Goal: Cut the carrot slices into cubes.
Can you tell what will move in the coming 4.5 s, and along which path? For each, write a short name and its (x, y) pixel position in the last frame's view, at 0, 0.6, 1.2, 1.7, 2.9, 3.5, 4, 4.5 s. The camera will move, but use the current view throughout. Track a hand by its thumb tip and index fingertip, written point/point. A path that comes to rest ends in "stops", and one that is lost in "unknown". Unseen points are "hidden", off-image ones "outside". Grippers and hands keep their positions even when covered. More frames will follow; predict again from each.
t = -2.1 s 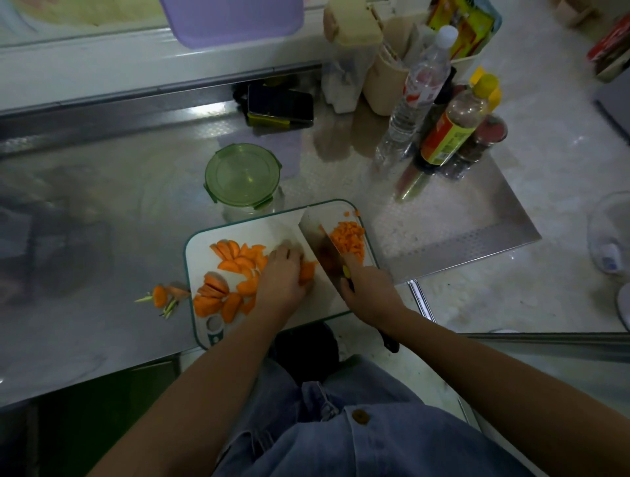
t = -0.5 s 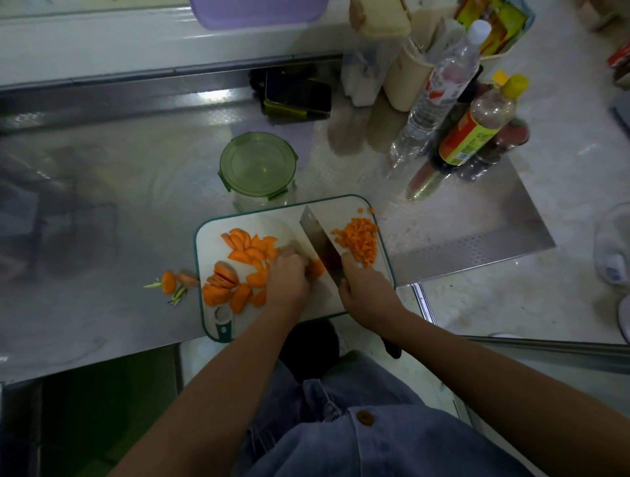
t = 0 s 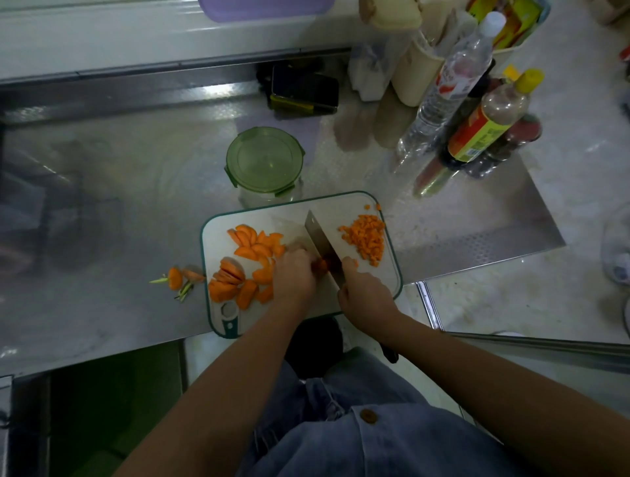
cleaver with black handle: (326, 249) (325, 245) (322, 250) (321, 244) (313, 247) (308, 250) (330, 243) (352, 242)
bunch of carrot strips: (318, 267) (317, 266) (314, 267) (313, 267) (308, 268) (303, 269) (317, 259) hidden
left hand: (311, 264)/(315, 262) (307, 267)/(313, 263) (309, 265)/(312, 259) (306, 270)/(310, 260) (303, 270)/(306, 263) (305, 267)/(304, 263) (294, 257)/(298, 250) (285, 257)/(281, 253)
right hand: (343, 283)/(342, 265) (342, 276)/(342, 261) (335, 288)/(338, 257) (337, 276)/(338, 263) (330, 278)/(331, 260) (325, 283)/(324, 258) (342, 271)/(345, 253) (365, 264)/(368, 244)

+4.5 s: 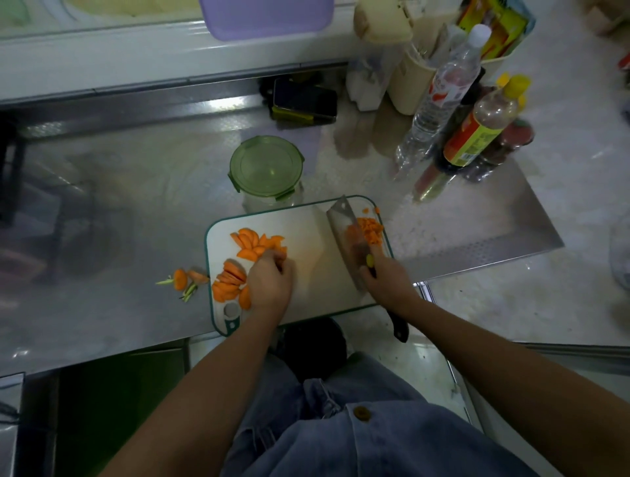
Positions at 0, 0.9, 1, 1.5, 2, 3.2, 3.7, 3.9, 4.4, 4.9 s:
cleaver with black handle: (350, 244) (322, 236) (322, 235) (325, 237) (338, 240) (323, 254) (317, 252) (315, 253) (318, 253) (348, 239)
small stack of carrot slices: (264, 242) (264, 242) (264, 242) (260, 242) (311, 266) (316, 271) (316, 275) (315, 274) (315, 272) (319, 268)
left hand: (286, 259)/(282, 255) (237, 248)/(242, 232) (242, 251)/(255, 234) (261, 238)/(253, 236) (316, 258)/(308, 270) (316, 265)/(311, 272) (313, 265)/(310, 269) (315, 269)/(311, 273) (314, 268)/(313, 275) (312, 271)/(319, 249)
right hand: (363, 265)/(367, 245) (320, 252)/(316, 256) (319, 251)/(314, 256) (322, 253)/(321, 253) (347, 264)/(348, 259) (342, 277)/(340, 264) (337, 282)/(339, 275) (337, 282)/(338, 273) (339, 284)/(329, 250) (357, 271)/(355, 240)

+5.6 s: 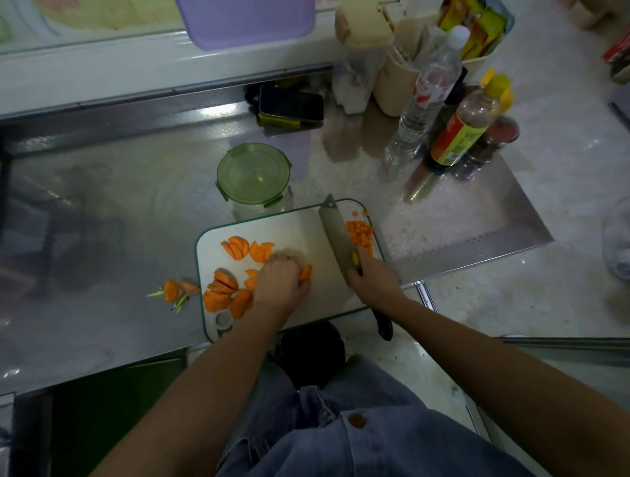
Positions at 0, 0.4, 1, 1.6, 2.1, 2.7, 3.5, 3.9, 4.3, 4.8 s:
cleaver with black handle: (342, 242) (321, 250) (314, 250) (309, 255) (311, 256) (311, 251) (308, 251) (305, 259) (305, 257) (318, 257)
left hand: (308, 268)/(293, 268) (310, 279)/(304, 263) (302, 272)/(306, 267) (302, 274)/(306, 274) (301, 274)/(307, 273) (295, 274)/(304, 270) (298, 274)/(304, 274) (295, 271)/(301, 270) (301, 273)/(300, 273) (289, 265)/(291, 261)
right hand: (348, 267)/(351, 241) (339, 272)/(332, 249) (335, 280)/(333, 268) (329, 286)/(334, 287) (330, 282)/(326, 265) (330, 277)/(333, 275) (327, 278)/(330, 274) (324, 286)/(325, 283) (324, 285)/(327, 283) (328, 282)/(332, 280)

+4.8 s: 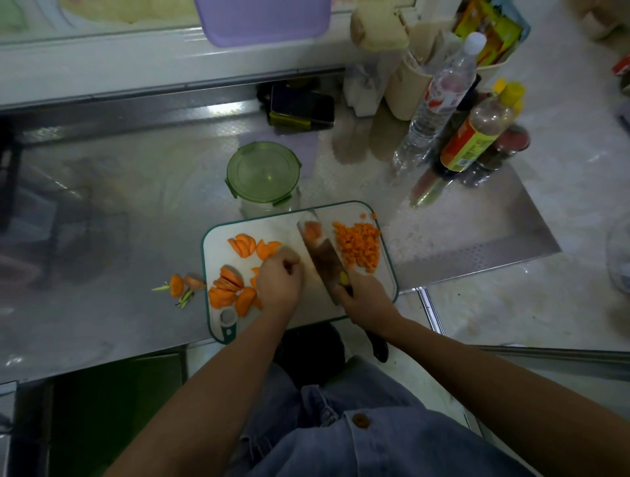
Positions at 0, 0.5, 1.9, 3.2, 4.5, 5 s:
cleaver with black handle: (325, 258) (342, 237) (320, 254) (305, 250) (327, 243) (318, 246)
left hand: (295, 265)/(298, 261) (306, 254)/(310, 256) (306, 239)/(312, 254) (289, 237)/(298, 251) (238, 256)/(232, 246) (229, 260)/(237, 248)
right hand: (334, 283)/(338, 281) (352, 266)/(358, 261) (339, 257)/(336, 238) (339, 270)/(328, 256) (340, 267)/(336, 257) (330, 268)/(335, 250)

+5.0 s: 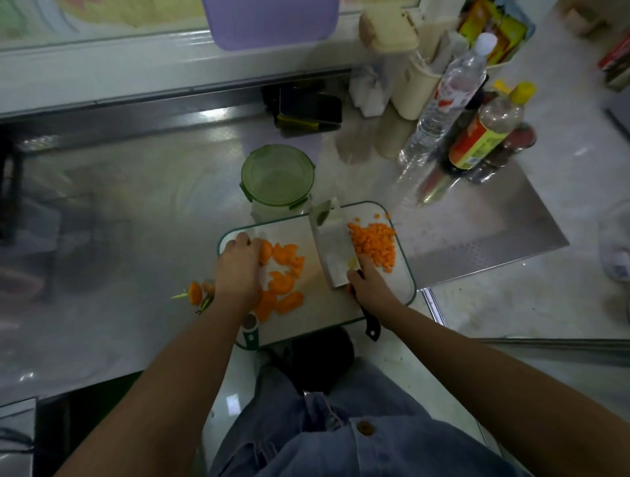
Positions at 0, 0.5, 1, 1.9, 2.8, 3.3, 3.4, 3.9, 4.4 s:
cleaver with black handle: (335, 248) (335, 247) (334, 247) (334, 247) (338, 248) (337, 247) (337, 246) (340, 251) (353, 252)
small stack of carrot slices: (263, 251) (266, 250) (263, 253) (258, 253) (277, 248) (279, 247) (281, 247) (293, 246) (326, 263)
left hand: (248, 265)/(254, 252) (277, 267)/(272, 269) (254, 257)/(250, 253) (249, 255)/(246, 249) (279, 255)/(280, 246) (272, 242)/(264, 232) (270, 241)/(269, 226) (296, 247)/(289, 247) (332, 259)/(326, 278)
right hand: (349, 269)/(351, 251) (349, 270)/(347, 257) (346, 269)/(347, 256) (347, 269)/(345, 260) (353, 270)/(349, 263) (351, 270)/(348, 262) (351, 270)/(349, 262) (354, 275)/(347, 264) (368, 278)/(365, 267)

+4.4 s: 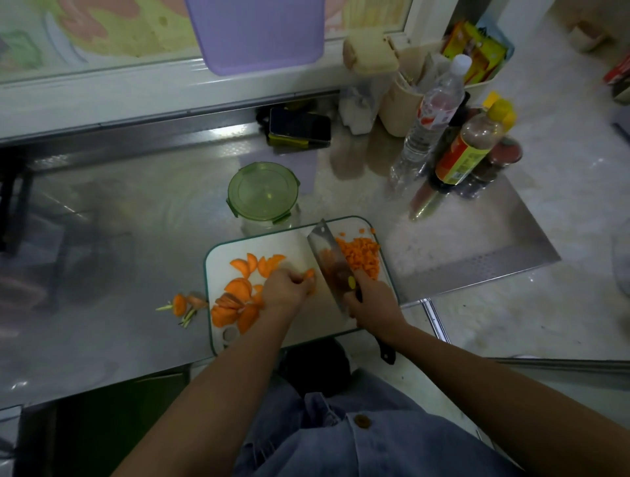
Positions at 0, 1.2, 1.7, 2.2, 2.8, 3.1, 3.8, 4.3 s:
cleaver with black handle: (334, 266) (327, 274) (324, 277) (316, 276) (321, 275) (321, 268) (345, 264) (332, 273)
small stack of carrot slices: (308, 276) (318, 284) (316, 289) (314, 290) (313, 290) (313, 284) (322, 284) (313, 288)
left hand: (313, 272)/(307, 291) (313, 279)/(312, 290) (312, 281)/(312, 290) (308, 282)/(307, 288) (310, 281)/(309, 289) (311, 275)/(307, 287) (316, 277)/(322, 269) (316, 289)/(304, 279)
right hand: (348, 292)/(346, 281) (346, 300)/(345, 285) (344, 308)/(346, 294) (339, 309)/(341, 299) (337, 314)/(325, 279) (342, 300)/(330, 276) (360, 295)/(350, 275) (346, 301)/(339, 272)

